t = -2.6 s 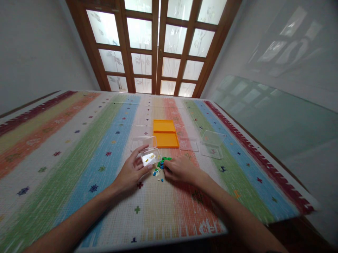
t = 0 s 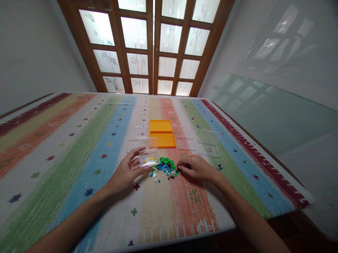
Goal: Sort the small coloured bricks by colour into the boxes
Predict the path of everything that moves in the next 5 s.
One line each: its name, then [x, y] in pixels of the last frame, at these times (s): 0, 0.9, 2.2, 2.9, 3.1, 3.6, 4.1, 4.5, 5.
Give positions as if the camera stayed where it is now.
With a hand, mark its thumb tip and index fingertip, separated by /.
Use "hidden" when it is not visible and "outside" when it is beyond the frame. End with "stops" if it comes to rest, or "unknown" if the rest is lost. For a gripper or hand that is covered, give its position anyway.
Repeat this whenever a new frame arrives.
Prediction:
small clear lidded box with yellow bricks: [149, 157] [146, 154] [146, 154] [145, 154] [145, 154] [145, 154] [145, 154] [144, 153] [141, 149]
left hand: [151, 166]/[147, 150] [149, 165]/[145, 148] [148, 164]/[144, 147] [147, 164]/[145, 147] [147, 164]/[144, 147] [147, 164]/[144, 147] [147, 163]/[144, 147] [146, 163]/[143, 147] [142, 159]/[139, 144]
right hand: [181, 168]/[177, 170] [174, 168]/[166, 167] [173, 165]/[167, 166] [170, 164]/[164, 163] [169, 165]/[163, 165] [167, 168]/[158, 166] [165, 170]/[157, 169] [165, 171]/[155, 171] [170, 167]/[162, 168]

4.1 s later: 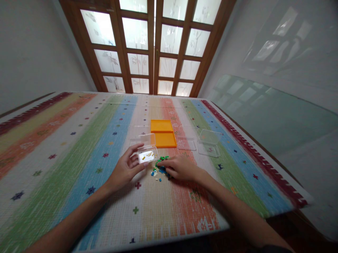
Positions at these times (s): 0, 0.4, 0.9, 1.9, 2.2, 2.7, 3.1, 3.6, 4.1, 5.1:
small clear lidded box with yellow bricks: [147, 153] [147, 152] [144, 148] [109, 145] [113, 144] [118, 145] [117, 141] stops
left hand: [149, 162]/[145, 146] [148, 162]/[144, 146] [144, 158]/[140, 143] [108, 154]/[105, 145] [112, 153]/[111, 143] [115, 155]/[115, 144] [120, 151]/[117, 142] [132, 151]/[132, 152] [130, 144]/[131, 145] [141, 153]/[137, 139]
right hand: [166, 169]/[158, 168] [166, 170]/[156, 170] [170, 166]/[162, 167] [178, 162]/[171, 163] [178, 161]/[171, 163] [179, 160]/[172, 162] [179, 171]/[173, 174] [177, 174]/[175, 177] stops

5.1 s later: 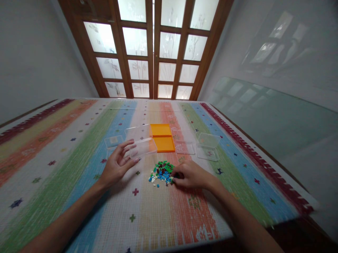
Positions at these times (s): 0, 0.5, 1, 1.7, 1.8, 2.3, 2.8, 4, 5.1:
larger flat clear lidded box: [142, 141] [143, 145] [151, 152] [159, 148] [159, 149] [154, 154] [142, 145] [144, 149] [144, 149]
tiny cream brick: hidden hidden hidden [161, 152] [161, 152] [156, 157] hidden hidden [146, 151]
left hand: [139, 159]/[134, 144] [140, 162]/[131, 137] [145, 169]/[137, 141] [140, 160]/[136, 147] [141, 160]/[137, 148] [145, 169]/[138, 146] [139, 159]/[132, 138] [139, 159]/[136, 143] [140, 160]/[137, 145]
right hand: [175, 180]/[173, 183] [169, 164]/[166, 165] [158, 154]/[153, 153] [170, 151]/[163, 150] [170, 151]/[164, 150] [164, 155]/[159, 155] [160, 164]/[161, 164] [162, 168]/[162, 169] [160, 165]/[160, 165]

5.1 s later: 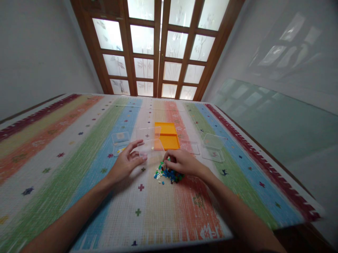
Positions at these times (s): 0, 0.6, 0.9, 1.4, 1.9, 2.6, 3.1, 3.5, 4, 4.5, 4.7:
larger flat clear lidded box: [150, 146] [159, 154] [150, 147] [144, 142] [145, 142] [159, 154] [160, 155] [154, 150] [152, 149] stops
tiny cream brick: [153, 148] [161, 157] [153, 148] [148, 145] [148, 145] [160, 156] [161, 157] [157, 152] [155, 151] stops
left hand: [146, 157]/[144, 142] [154, 167]/[154, 150] [148, 157]/[144, 143] [144, 152]/[138, 140] [145, 153]/[138, 141] [154, 166]/[152, 151] [155, 168]/[153, 151] [151, 162]/[148, 148] [150, 159]/[145, 147] stops
right hand: [166, 163]/[165, 163] [167, 156]/[164, 156] [169, 156]/[166, 156] [162, 174]/[158, 176] [162, 172]/[161, 173] [166, 156]/[166, 157] [167, 159]/[166, 162] [168, 163]/[168, 166] [165, 177]/[161, 176] stops

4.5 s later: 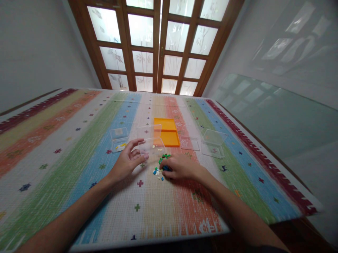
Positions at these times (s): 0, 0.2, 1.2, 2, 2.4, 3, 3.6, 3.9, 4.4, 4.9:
larger flat clear lidded box: [151, 144] [151, 144] [151, 144] [151, 144] [151, 145] [157, 151] [162, 156] stops
tiny cream brick: [154, 147] [153, 146] [153, 147] [154, 147] [154, 147] [159, 153] hidden hidden hidden hidden
left hand: [148, 155]/[144, 142] [149, 155]/[144, 142] [148, 156]/[145, 142] [149, 155]/[145, 143] [149, 156]/[144, 143] [153, 162]/[150, 148] [159, 170]/[156, 153] stops
right hand: [165, 173]/[162, 172] [164, 174]/[161, 171] [163, 173]/[163, 172] [163, 173]/[161, 171] [163, 172]/[163, 170] [168, 161]/[166, 158] [170, 160]/[167, 158] [172, 159]/[168, 158] [172, 160]/[167, 160] [169, 165]/[167, 169]

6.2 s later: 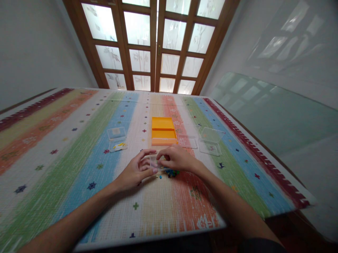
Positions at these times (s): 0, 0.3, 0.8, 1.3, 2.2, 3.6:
larger flat clear lidded box: [161, 155] [161, 155] [153, 147] stops
left hand: [159, 171]/[156, 154] [158, 170]/[156, 153] [151, 160]/[147, 145] [149, 157]/[145, 144] stops
right hand: [161, 161]/[157, 162] [157, 161]/[158, 160] [163, 171]/[161, 171] [161, 172]/[156, 172] [162, 164]/[162, 162] [162, 170]/[158, 172]

